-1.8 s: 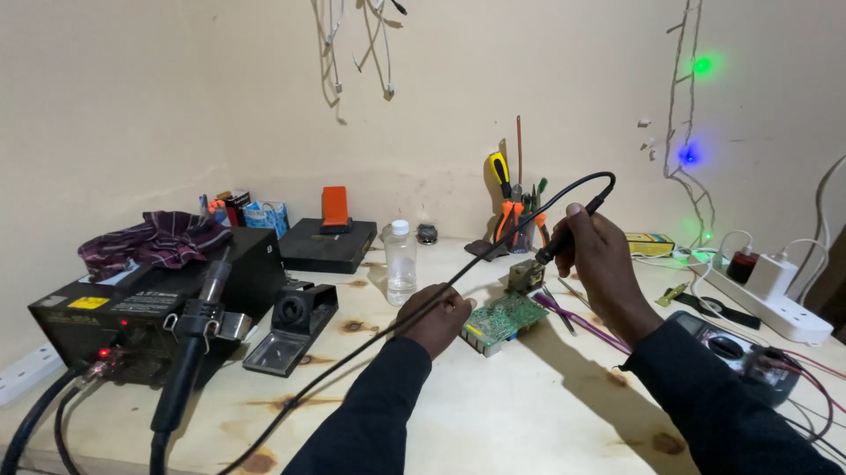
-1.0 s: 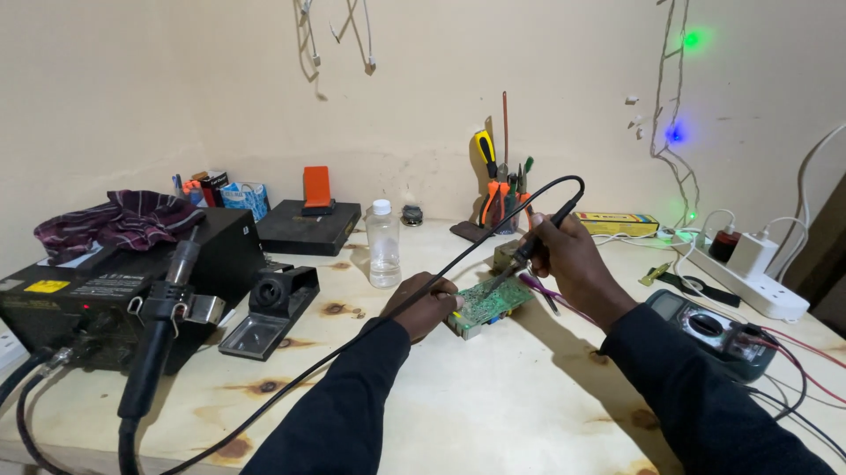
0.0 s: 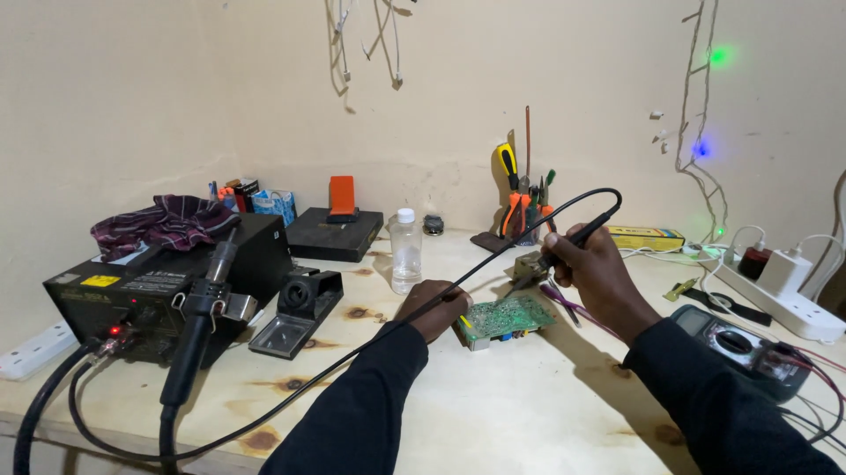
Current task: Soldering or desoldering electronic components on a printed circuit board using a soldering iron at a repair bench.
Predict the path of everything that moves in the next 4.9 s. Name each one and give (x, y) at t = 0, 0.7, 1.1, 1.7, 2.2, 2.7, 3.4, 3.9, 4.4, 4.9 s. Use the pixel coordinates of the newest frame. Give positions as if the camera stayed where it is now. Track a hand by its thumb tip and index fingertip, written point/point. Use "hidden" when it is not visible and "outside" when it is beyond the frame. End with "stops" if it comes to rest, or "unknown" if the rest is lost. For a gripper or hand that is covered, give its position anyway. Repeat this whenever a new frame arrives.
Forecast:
black corded soldering iron: (554, 255) (554, 258) (551, 262) (552, 258) (547, 261) (537, 271) (530, 276) stops
left hand: (470, 300)/(470, 304) (475, 305)/(478, 300) (475, 290)/(477, 291) (467, 284)/(469, 285) (470, 291)/(479, 290) (469, 293)/(476, 292) (467, 293)/(474, 291) (468, 295)/(476, 293) stops
right hand: (550, 237)/(561, 240) (547, 249)/(564, 243) (543, 249)/(563, 239) (545, 246)/(563, 244) (541, 250)/(555, 252) (528, 260)/(539, 260) (519, 265)/(532, 266) stops

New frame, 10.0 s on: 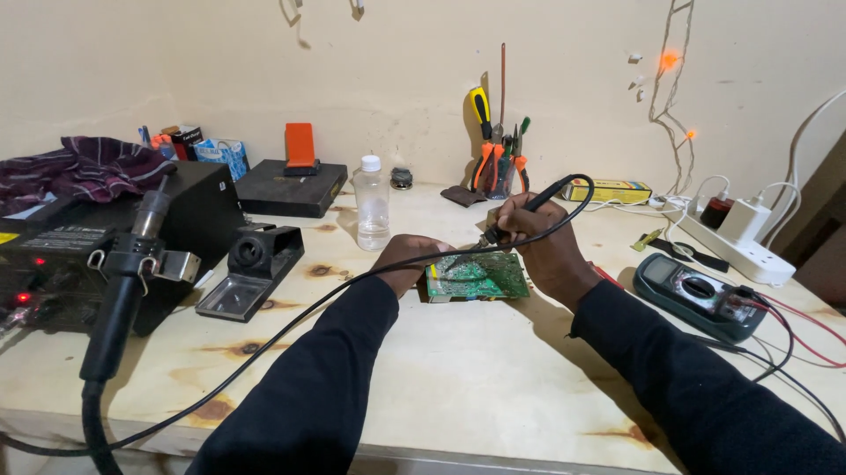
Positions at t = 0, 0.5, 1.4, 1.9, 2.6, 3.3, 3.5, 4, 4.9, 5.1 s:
left hand: (454, 251)/(454, 253) (453, 249)/(454, 251) (445, 249)/(443, 252) (442, 248)/(440, 250) (443, 248)/(441, 252) (441, 249)/(438, 255) (440, 250)/(437, 256) (438, 251)/(436, 256) (453, 254)/(452, 252) (451, 255)/(452, 252)
right hand: (500, 220)/(498, 213) (496, 224)/(496, 215) (495, 221)/(495, 216) (492, 221)/(494, 218) (494, 215)/(497, 215) (492, 213)/(497, 216) (486, 218)/(493, 222) (485, 212)/(493, 218) (497, 204)/(507, 222) (494, 204)/(506, 224)

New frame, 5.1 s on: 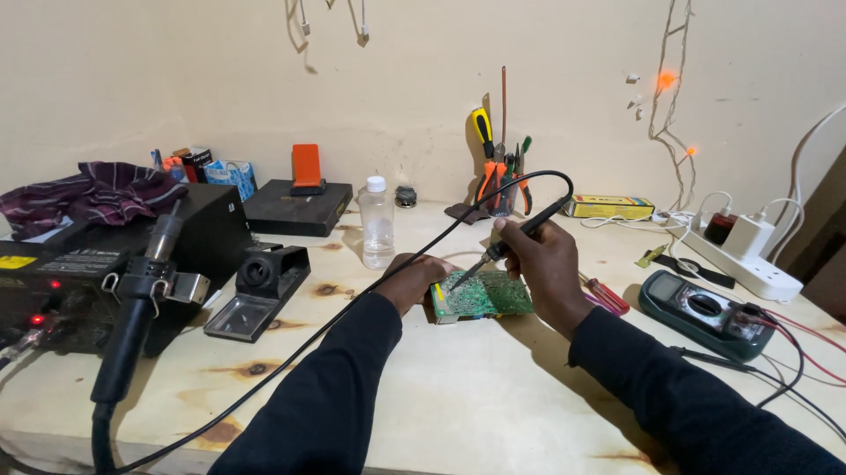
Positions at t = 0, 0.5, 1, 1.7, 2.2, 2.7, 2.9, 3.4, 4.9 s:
left hand: (454, 271)/(455, 269) (458, 272)/(458, 269) (456, 272)/(455, 269) (460, 274)/(461, 272) (455, 272)/(458, 271) (454, 273)/(461, 270) (446, 274)/(458, 269) (444, 274)/(454, 268) (440, 282)/(462, 263)

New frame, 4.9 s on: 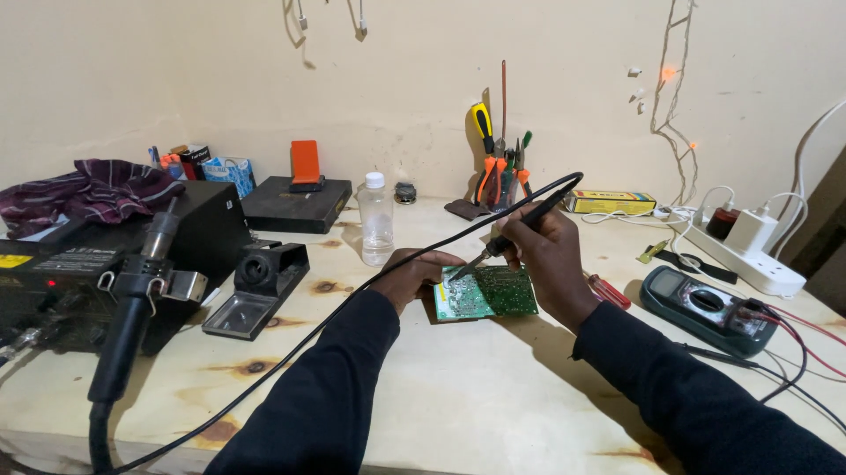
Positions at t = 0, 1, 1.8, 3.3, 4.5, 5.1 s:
black corded soldering iron: (508, 236) (513, 235) (513, 235) (516, 237) (551, 195) (529, 216)
green printed circuit board: (485, 293) (485, 293) (485, 292) (485, 293) (476, 292) (460, 262)
left hand: (441, 279)/(463, 260) (440, 278)/(460, 261) (441, 278)/(460, 259) (448, 277)/(464, 264) (440, 270)/(462, 248) (423, 243)/(436, 219)
right hand: (498, 223)/(505, 229) (505, 219)/(512, 225) (505, 219)/(510, 228) (505, 221)/(512, 227) (542, 183)/(548, 189) (497, 232)/(500, 210)

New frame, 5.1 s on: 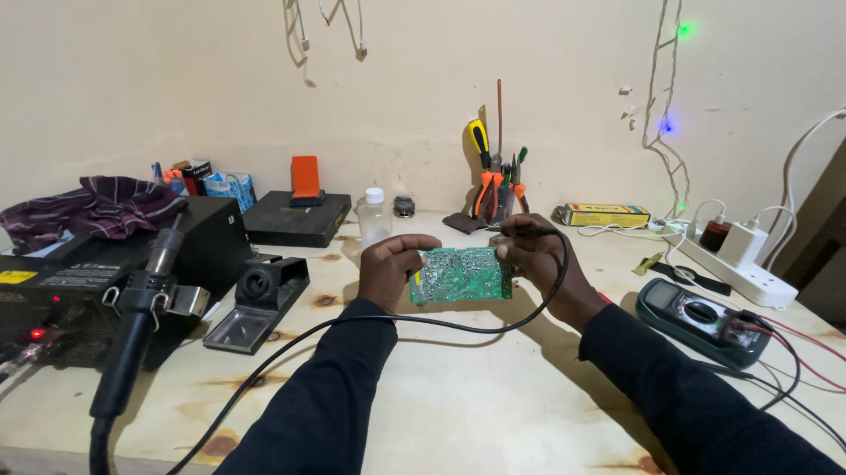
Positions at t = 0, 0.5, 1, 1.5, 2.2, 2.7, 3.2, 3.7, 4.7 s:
black corded soldering iron: (527, 231) (536, 219) (538, 222) (536, 224) (539, 215) (535, 219) (516, 231) (515, 232) (500, 240)
green printed circuit board: (460, 276) (468, 267) (462, 253) (470, 247) (475, 256) (473, 256) (463, 271) (465, 265) (462, 285)
left hand: (423, 258)/(435, 234) (438, 249)/(437, 255) (419, 233)/(425, 236) (422, 229)/(427, 219) (437, 260)/(428, 233) (440, 266)/(430, 223) (447, 256)/(422, 236) (444, 256)/(423, 228) (436, 255)/(429, 222)
right hand: (496, 247)/(499, 225) (506, 237)/(515, 214) (508, 218)/(508, 219) (507, 218)/(511, 219) (522, 246)/(523, 204) (509, 254)/(519, 206) (493, 267)/(496, 219) (495, 269)/(495, 219) (463, 273)/(473, 232)

